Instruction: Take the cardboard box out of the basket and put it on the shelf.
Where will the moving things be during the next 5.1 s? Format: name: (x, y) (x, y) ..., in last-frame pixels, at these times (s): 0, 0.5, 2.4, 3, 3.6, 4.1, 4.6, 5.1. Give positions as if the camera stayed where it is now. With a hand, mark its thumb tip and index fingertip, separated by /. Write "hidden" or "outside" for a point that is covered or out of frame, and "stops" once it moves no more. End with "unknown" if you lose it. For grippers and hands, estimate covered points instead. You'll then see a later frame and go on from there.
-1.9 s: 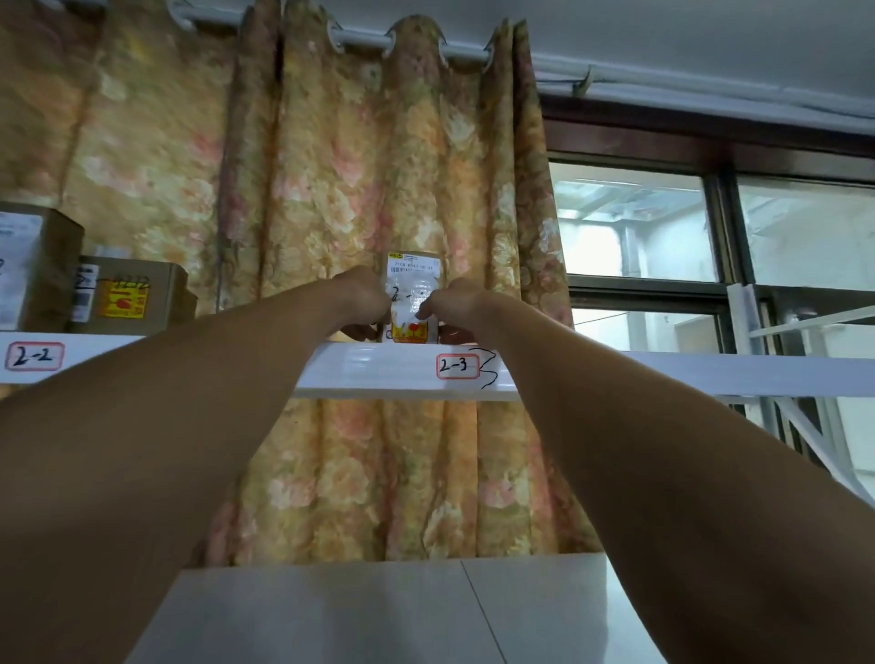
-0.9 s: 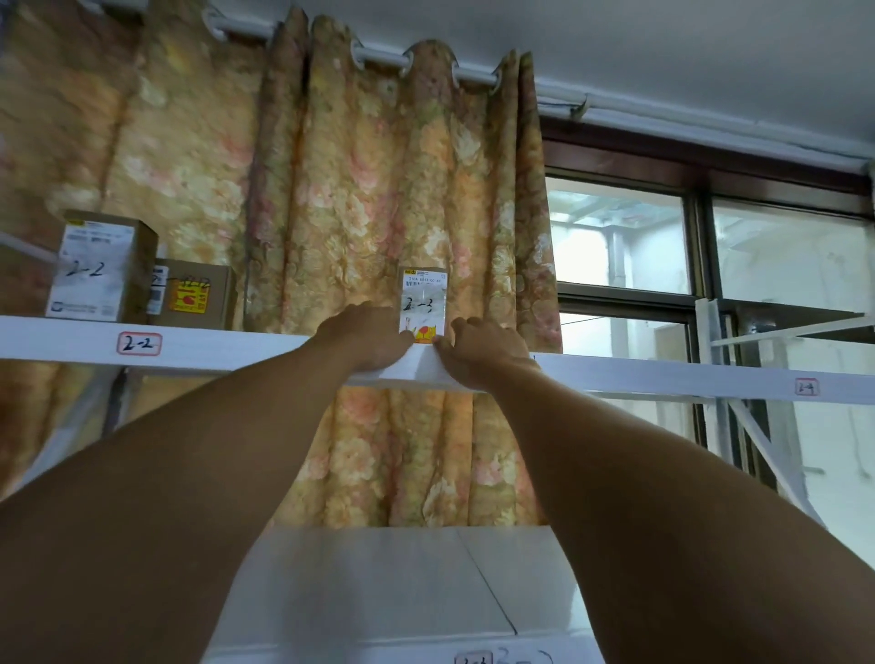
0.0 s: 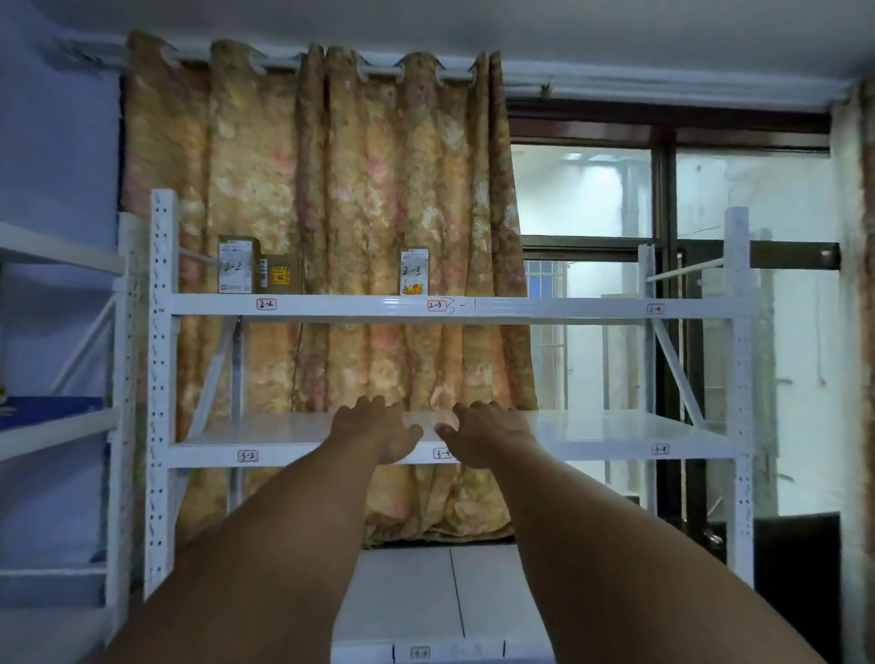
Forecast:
small cardboard box marked 4-2: hidden hidden hidden hidden hidden hidden outside (260, 548)
small cardboard box with written-over yellow sticker: hidden hidden hidden hidden hidden hidden outside (345, 522)
left hand: (418, 423)/(396, 406) (399, 488)/(373, 464) unknown
right hand: (439, 421)/(459, 410) (429, 495)/(455, 470) unknown

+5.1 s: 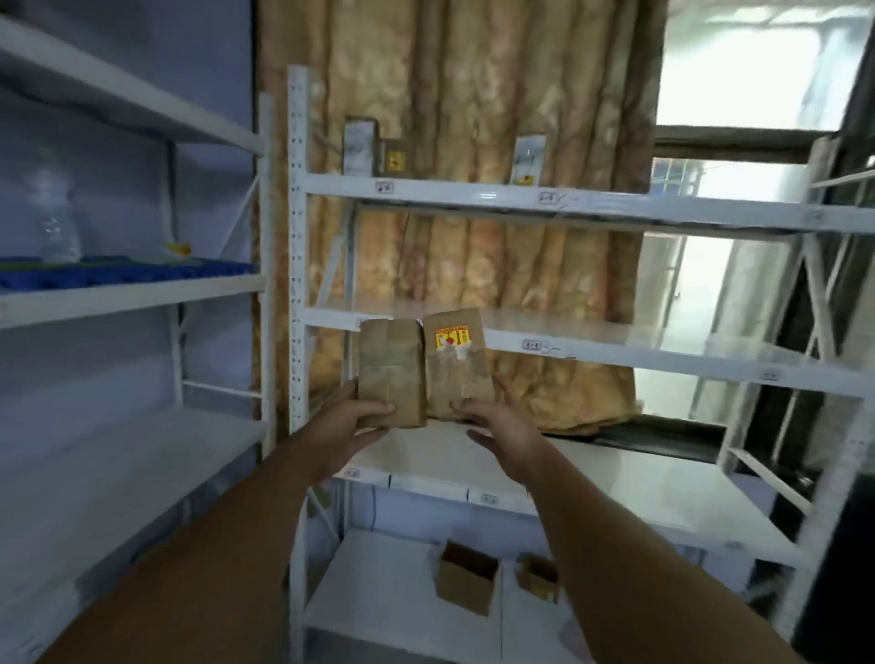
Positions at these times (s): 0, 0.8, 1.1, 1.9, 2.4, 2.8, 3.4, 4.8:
small cardboard box marked 4-2: (391, 372) (401, 230) (371, 226) (390, 238) (407, 217) (421, 231) (519, 224) (515, 261)
small cardboard box with written-over yellow sticker: (458, 363) (450, 234) (425, 218) (456, 266) (479, 251) (500, 244) (646, 224) (605, 160)
left hand: (395, 410)/(390, 382) (430, 281)/(412, 275) (391, 270)/(372, 248) (388, 288)/(374, 232) (408, 263)/(405, 246) (430, 291)/(426, 285) (526, 274)/(503, 251) (518, 288)/(508, 277)
right hand: (450, 412)/(477, 376) (467, 251)/(500, 244) (431, 255)/(466, 244) (480, 204)/(489, 236) (500, 173)/(510, 224) (505, 191)/(499, 203) (678, 181)/(659, 197) (603, 158)/(616, 152)

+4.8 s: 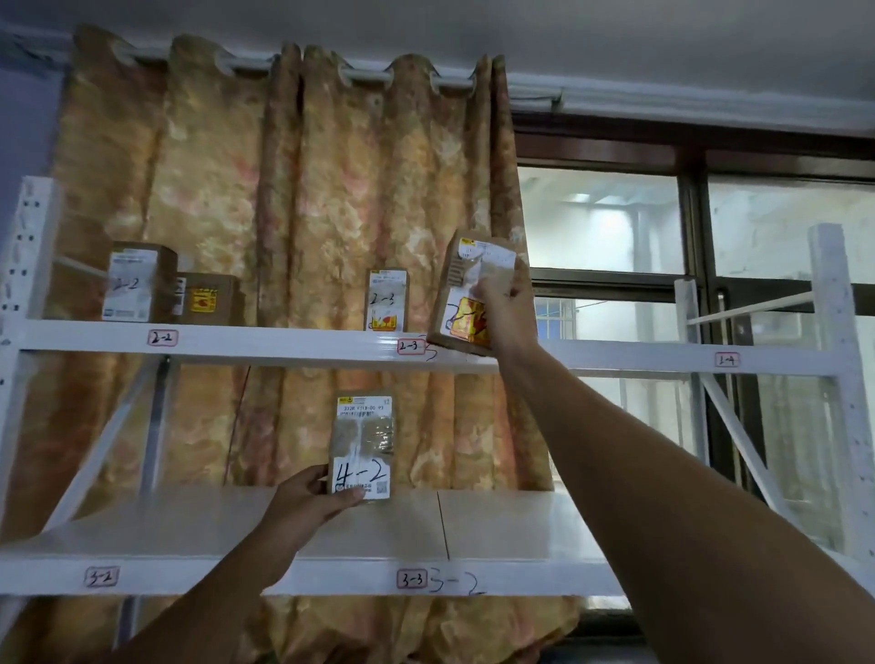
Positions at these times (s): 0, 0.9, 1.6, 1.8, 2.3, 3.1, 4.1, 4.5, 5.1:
small cardboard box marked 4-2: (362, 446) (391, 428) (399, 428) (410, 433) (492, 471) (458, 605) outside outside outside
small cardboard box with written-over yellow sticker: (473, 293) (452, 301) stops
left hand: (365, 498)/(353, 476) (398, 460)/(383, 445) (404, 467)/(394, 455) (417, 472)/(404, 460) (487, 519)/(487, 510) outside/(426, 640) outside outside outside
right hand: (469, 290)/(488, 284) (444, 309)/(456, 310) (443, 375)/(451, 375) (429, 431)/(446, 415) (524, 501)/(528, 478) (487, 656)/(501, 623) outside outside outside

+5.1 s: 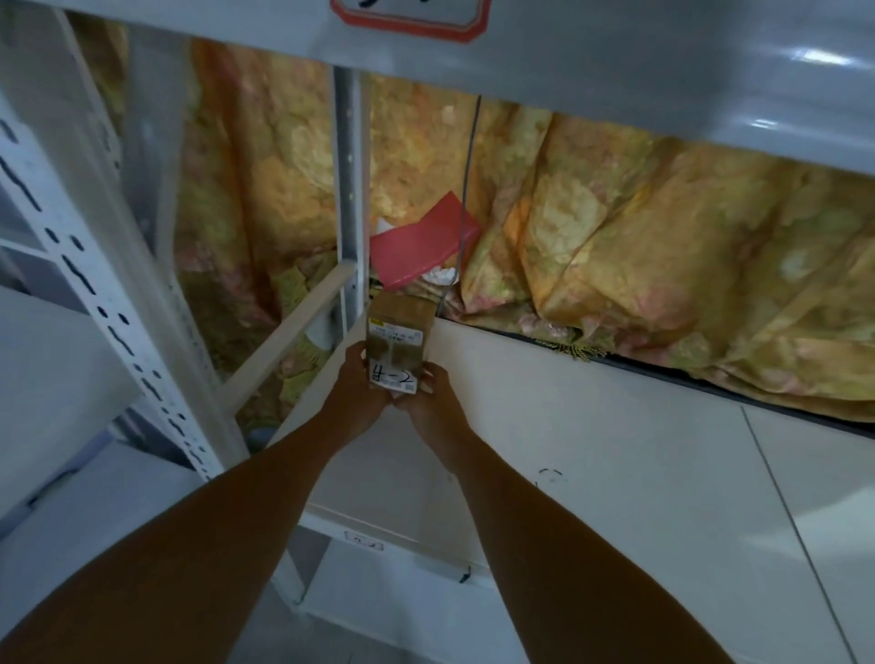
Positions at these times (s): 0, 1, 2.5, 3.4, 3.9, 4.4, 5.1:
small cardboard box marked 4-2: (398, 344) (398, 362) stops
left hand: (393, 394)/(373, 350) (650, 571)/(572, 463) unknown
right hand: (382, 400)/(387, 378) (727, 605)/(726, 508) unknown

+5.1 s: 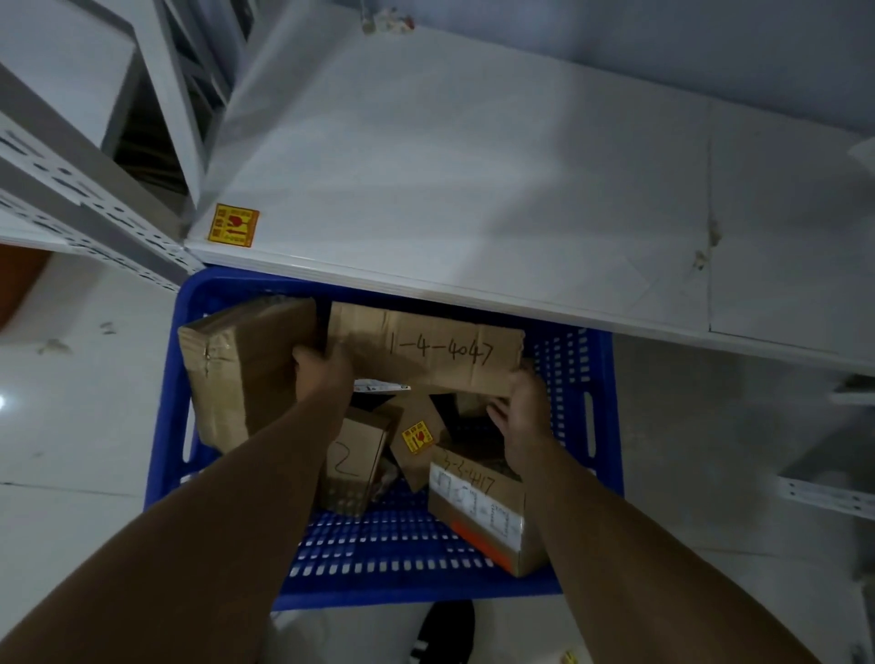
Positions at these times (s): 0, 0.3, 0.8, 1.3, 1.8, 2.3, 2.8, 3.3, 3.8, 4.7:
long cardboard box marked 3-3 and 1-4-4047: (425, 352) (459, 392) (622, 456) hidden hidden hidden hidden hidden hidden hidden
left hand: (347, 345)/(318, 348) (349, 326)/(354, 376) (517, 342)/(435, 352) unknown
right hand: (506, 377)/(501, 367) (538, 403)/(544, 417) (809, 586)/(747, 484) unknown

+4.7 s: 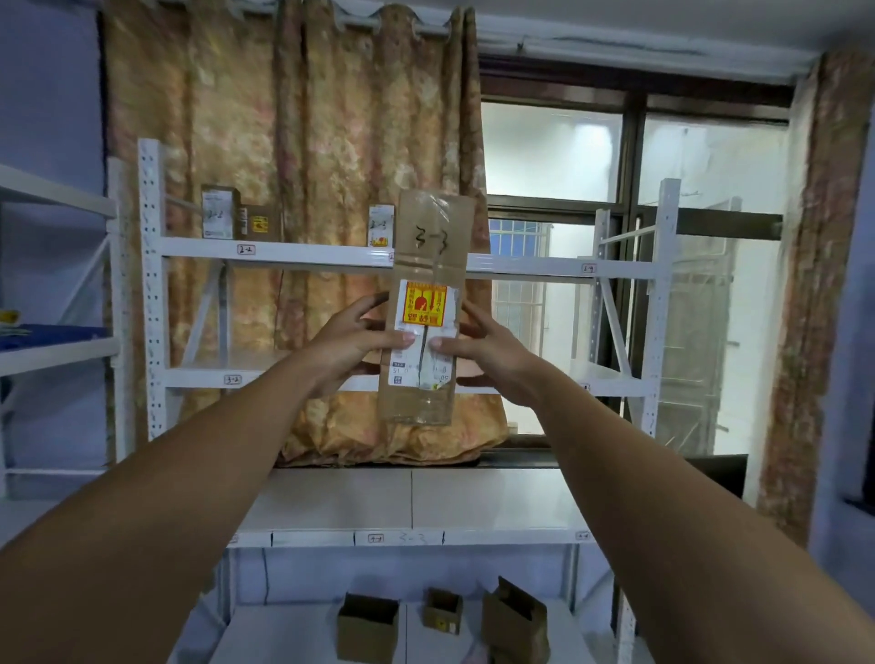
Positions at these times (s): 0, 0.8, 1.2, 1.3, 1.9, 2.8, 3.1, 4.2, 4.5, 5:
long cardboard box marked 3-3 and 1-4-4047: (427, 308) (379, 338) (380, 325) (382, 324) (392, 320) (386, 317) stops
left hand: (416, 341)/(405, 298) (377, 351)/(371, 334) (378, 339)/(375, 324) (384, 349)/(376, 324) (394, 356)/(387, 331) (393, 354)/(385, 342) (382, 358)/(381, 350) (344, 406)/(329, 387) (326, 437)/(310, 418) (108, 501)/(81, 478)
right hand: (428, 343)/(444, 302) (385, 349)/(395, 336) (387, 342)/(397, 331) (390, 340)/(397, 329) (398, 351)/(404, 339) (387, 358)/(402, 353) (393, 360)/(404, 358) (373, 408)/(394, 393) (362, 440)/(387, 426) (176, 495)/(218, 463)

